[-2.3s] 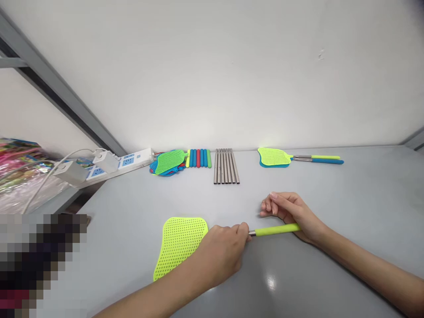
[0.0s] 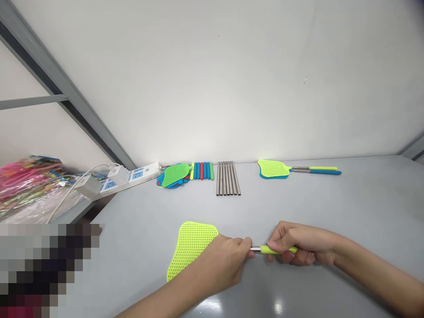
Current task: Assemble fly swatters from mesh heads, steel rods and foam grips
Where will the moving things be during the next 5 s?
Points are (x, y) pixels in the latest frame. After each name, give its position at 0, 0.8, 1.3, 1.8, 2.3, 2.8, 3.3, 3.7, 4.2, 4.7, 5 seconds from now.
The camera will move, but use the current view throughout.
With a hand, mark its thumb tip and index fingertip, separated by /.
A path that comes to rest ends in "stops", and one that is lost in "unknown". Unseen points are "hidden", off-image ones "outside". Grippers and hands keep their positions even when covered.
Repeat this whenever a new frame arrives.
neon yellow-green fly swatter with steel rod and foam grip: (232, 248) (232, 223) (239, 195) (222, 217) (231, 214) (235, 214) (239, 217) (239, 215) (246, 236) (240, 234) (244, 233)
left hand: (248, 252)/(244, 260) (247, 232)/(256, 225) (236, 211)/(246, 212) (203, 198)/(217, 202) (208, 193)/(224, 204) (214, 194)/(228, 203) (219, 198)/(233, 208) (219, 193)/(231, 203) (240, 202)/(238, 229) (234, 205)/(237, 225) (240, 199)/(241, 221)
right hand: (269, 247)/(274, 263) (264, 227)/(262, 244) (265, 216)/(256, 220) (249, 243)/(241, 252) (248, 231)/(254, 251) (254, 231)/(260, 247) (260, 245)/(268, 251) (262, 237)/(266, 248) (262, 291)/(295, 297) (246, 271)/(272, 289) (251, 272)/(277, 288)

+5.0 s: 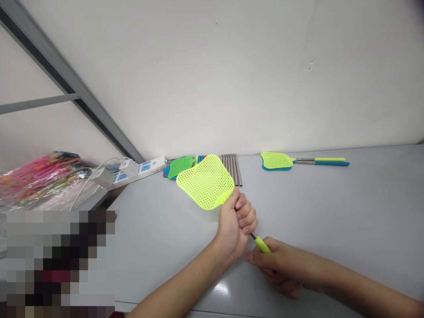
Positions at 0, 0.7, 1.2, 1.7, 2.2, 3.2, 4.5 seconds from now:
neon yellow-green fly swatter with steel rod and foam grip: (242, 219) (246, 185) (240, 206) (231, 225) (224, 231) (221, 235) (229, 242)
left hand: (238, 188)/(239, 208) (251, 192)/(258, 201) (260, 214)/(253, 219) (249, 226)/(244, 237) (244, 230)/(236, 247) (242, 246)/(234, 247) (237, 255)/(243, 254)
right hand: (247, 254)/(271, 268) (264, 204)/(257, 214) (270, 216)/(273, 230) (267, 227)/(283, 239) (259, 237)/(274, 247) (261, 243)/(267, 263) (262, 242)/(276, 258)

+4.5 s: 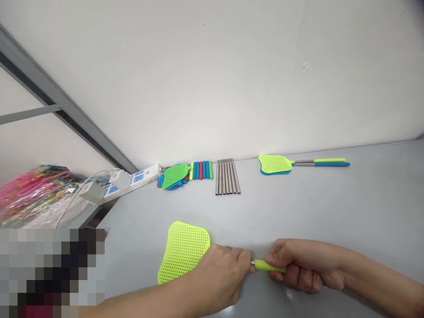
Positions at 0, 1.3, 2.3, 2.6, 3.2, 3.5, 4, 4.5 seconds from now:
neon yellow-green fly swatter with steel rod and foam grip: (229, 260) (228, 240) (225, 255) (224, 235) (245, 200) (243, 209) (247, 202) (247, 210)
left hand: (239, 274)/(245, 273) (240, 247)/(244, 252) (238, 271)/(242, 270) (239, 247)/(241, 250) (233, 200)/(240, 199) (242, 197)/(249, 202) (238, 182)/(248, 195) (236, 186)/(247, 203)
right hand: (264, 259)/(281, 278) (274, 204)/(284, 217) (257, 255)/(276, 280) (258, 244)/(267, 263) (265, 224)/(258, 232) (261, 231)/(251, 230) (260, 223)/(257, 238) (261, 226)/(262, 244)

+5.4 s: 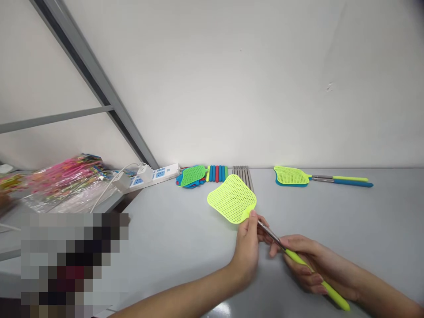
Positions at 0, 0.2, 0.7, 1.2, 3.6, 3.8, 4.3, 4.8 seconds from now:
neon yellow-green fly swatter with steel rod and foam grip: (266, 230) (280, 242) (281, 237) (270, 226) (270, 214) (271, 215) (274, 222) (272, 218)
left hand: (256, 211)/(267, 229) (274, 220)/(272, 239) (263, 214)/(262, 233) (262, 213)/(261, 231) unknown
right hand: (280, 239)/(274, 253) (280, 236)/(278, 250) (275, 228)/(276, 242) (264, 220)/(267, 235) (274, 214)/(284, 229) (274, 214)/(285, 229) (273, 219)/(285, 234) (272, 219)/(276, 231)

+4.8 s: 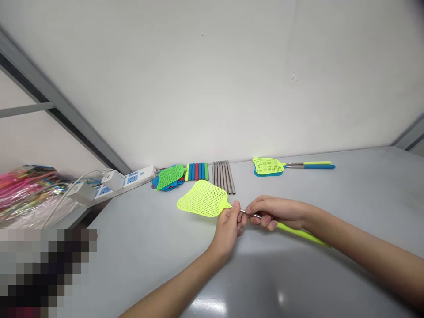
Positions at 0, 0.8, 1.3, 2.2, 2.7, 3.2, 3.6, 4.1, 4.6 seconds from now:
neon yellow-green fly swatter with steel rod and foam grip: (248, 213) (241, 207) (238, 204) (237, 212) (238, 223) (239, 220) stops
left hand: (240, 200)/(238, 224) (230, 193)/(229, 215) (227, 191)/(225, 211) (239, 200)/(238, 224) (249, 211)/(256, 240) (245, 207)/(253, 237) (243, 204)/(248, 232) (245, 207)/(250, 232) (246, 208)/(242, 230)
right hand: (248, 214)/(252, 225) (245, 210)/(253, 220) (247, 209)/(255, 219) (249, 216)/(259, 229) (248, 224)/(265, 237) (247, 221)/(268, 234) (248, 219)/(261, 234) (248, 221)/(258, 232) (246, 221)/(267, 231)

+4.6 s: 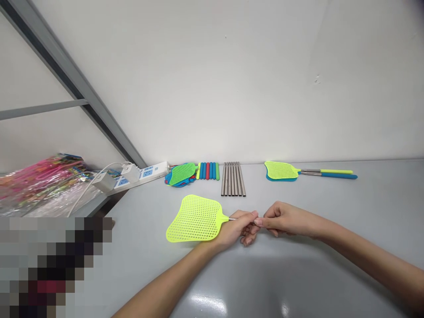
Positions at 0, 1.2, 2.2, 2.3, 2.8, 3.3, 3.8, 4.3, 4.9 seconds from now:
neon yellow-green fly swatter with steel rod and foam grip: (248, 221) (250, 221) (251, 218) (251, 217) (250, 214) (249, 214) (251, 213) (253, 213) (250, 208)
left hand: (258, 211)/(252, 233) (256, 209)/(251, 233) (254, 206)/(250, 231) (253, 205)/(250, 230) (250, 202)/(247, 225) (249, 201)/(246, 225) (255, 206)/(246, 223) (254, 206)/(246, 222) (248, 196)/(241, 215)
right hand: (258, 224)/(279, 237) (261, 222)/(283, 237) (261, 216)/(270, 236) (263, 210)/(269, 234) (263, 219)/(273, 230) (257, 217)/(266, 231) (263, 218)/(268, 230) (261, 218)/(270, 229) (265, 206)/(271, 228)

